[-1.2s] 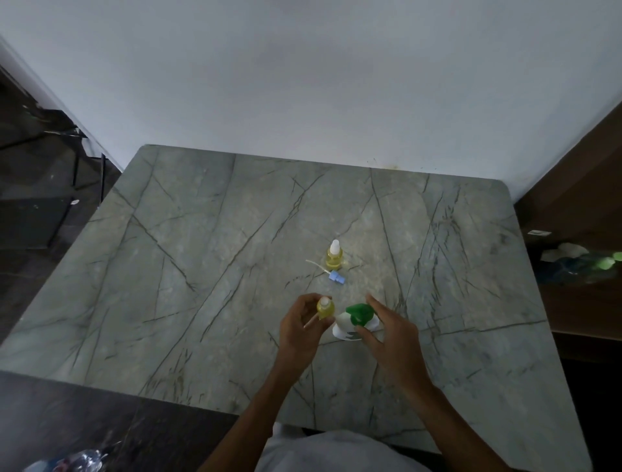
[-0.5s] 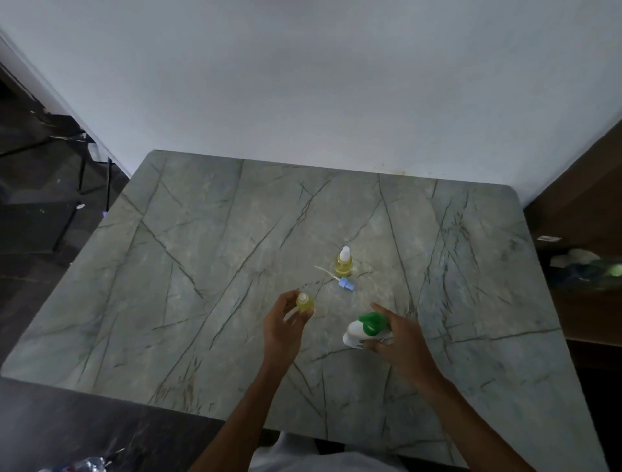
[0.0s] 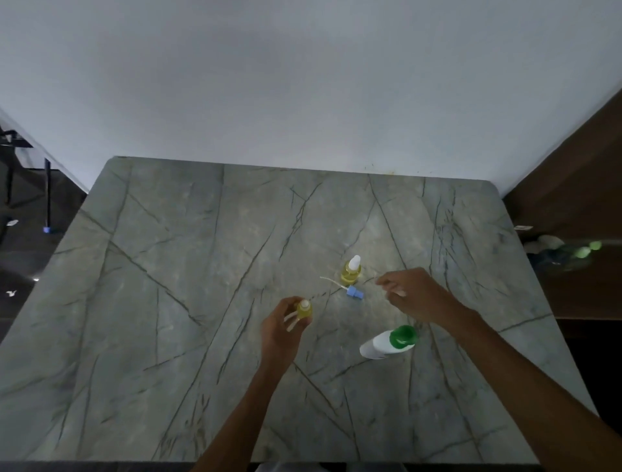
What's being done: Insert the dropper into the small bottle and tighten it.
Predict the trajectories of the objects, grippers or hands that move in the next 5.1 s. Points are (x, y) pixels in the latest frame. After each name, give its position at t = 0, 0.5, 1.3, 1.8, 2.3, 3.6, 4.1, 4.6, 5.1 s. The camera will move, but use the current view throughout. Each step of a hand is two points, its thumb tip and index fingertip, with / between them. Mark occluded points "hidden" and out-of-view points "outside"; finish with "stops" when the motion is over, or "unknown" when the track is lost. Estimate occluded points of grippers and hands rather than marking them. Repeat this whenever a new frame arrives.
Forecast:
small clear bottle of yellow liquid: (303, 309) (295, 310) (306, 314) (309, 315) (310, 315) (323, 320) (339, 323) (349, 328) (345, 330)
blue dropper cap with tube: (353, 291) (353, 291) (353, 291) (353, 291) (353, 291) (382, 306) (367, 314) (366, 318) (360, 321)
white bottle with green pump: (387, 344) (387, 344) (420, 273) stops
left hand: (311, 317)/(304, 304) (303, 316)/(297, 302) (312, 323)/(305, 307) (317, 324)/(310, 309) (318, 324)/(313, 309) (331, 324)/(325, 308) (349, 330)/(344, 312) (362, 334)/(357, 315) (358, 337)/(350, 318)
right hand: (393, 295)/(381, 283) (418, 319)/(396, 303) (409, 281)/(426, 266) (417, 278)/(427, 261) (436, 289)/(454, 288) (375, 319)/(378, 296) (364, 326)/(359, 306) (356, 325)/(367, 317) (357, 330)/(352, 314)

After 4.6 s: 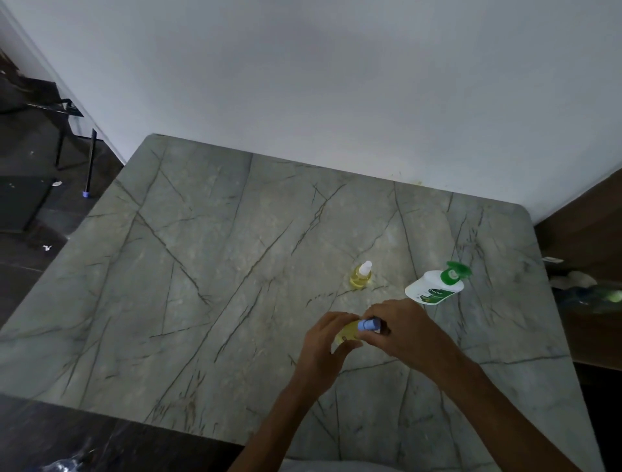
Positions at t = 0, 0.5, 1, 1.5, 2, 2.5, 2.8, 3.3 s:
small clear bottle of yellow liquid: (349, 332) (345, 333) (342, 334) (338, 330) (335, 331) (317, 307) (296, 274) (291, 263)
blue dropper cap with tube: (367, 325) (361, 327) (357, 327) (352, 324) (349, 323) (327, 300) (299, 264) (295, 254)
left hand: (361, 340)/(359, 320) (357, 343)/(352, 323) (355, 343)/(349, 322) (350, 337)/(346, 316) (345, 336)/(342, 318) (326, 312)/(324, 299) (302, 278)/(300, 271) (298, 263)/(295, 261)
right hand: (356, 330)/(369, 324) (357, 335)/(354, 319) (349, 340)/(349, 320) (340, 339)/(340, 308) (337, 333)/(346, 318) (325, 326)/(338, 285) (348, 314)/(355, 299) (358, 329)/(362, 315)

